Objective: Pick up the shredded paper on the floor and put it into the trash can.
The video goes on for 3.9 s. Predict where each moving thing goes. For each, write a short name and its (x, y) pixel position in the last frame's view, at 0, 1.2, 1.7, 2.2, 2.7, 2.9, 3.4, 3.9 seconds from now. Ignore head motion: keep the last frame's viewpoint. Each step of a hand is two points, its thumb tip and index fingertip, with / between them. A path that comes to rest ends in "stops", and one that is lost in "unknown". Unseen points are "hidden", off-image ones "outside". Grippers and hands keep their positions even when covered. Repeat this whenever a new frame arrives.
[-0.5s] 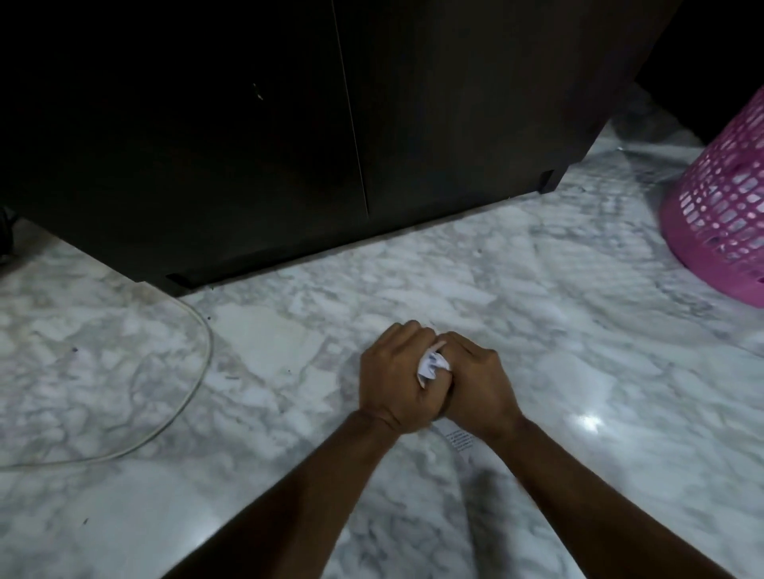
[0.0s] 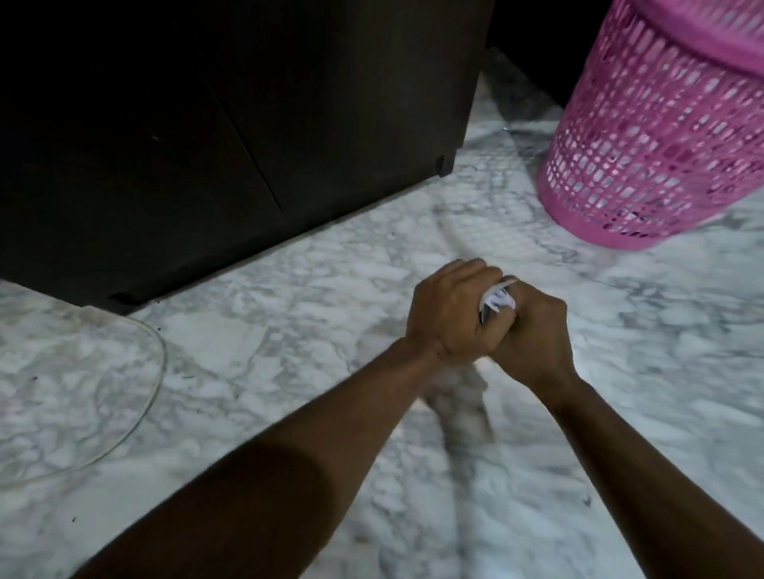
bunch of shredded white paper: (497, 300) (421, 388) (431, 333) (414, 429) (413, 395) (413, 351) (474, 217) outside
left hand: (502, 296)/(484, 301) (423, 383)/(416, 383) (432, 335)/(427, 333) (418, 430)/(408, 411) (420, 396)/(413, 385) (419, 353)/(410, 350) (481, 218)/(458, 229) outside
right hand: (487, 308)/(486, 312) (410, 401)/(428, 394) (424, 335)/(436, 344) (417, 412)/(420, 414) (405, 403)/(420, 393) (406, 358)/(421, 357) (460, 230)/(476, 231) outside

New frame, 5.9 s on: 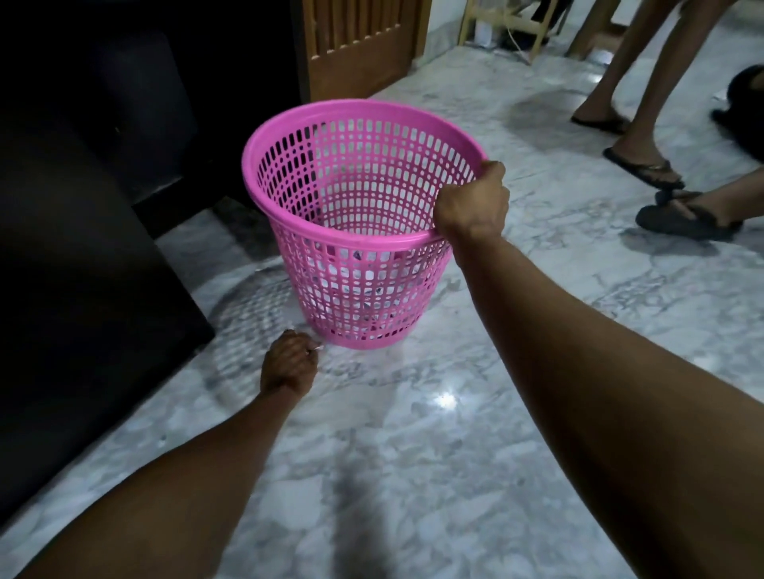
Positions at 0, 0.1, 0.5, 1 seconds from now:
pink plastic mesh trash basket: (364, 227) (365, 227) (368, 226) (348, 227)
small white paper scrap: hidden (296, 334) (240, 96) hidden
right hand: (460, 193)/(482, 168) (457, 192)/(479, 169) (454, 192)/(478, 168) (442, 199)/(470, 184)

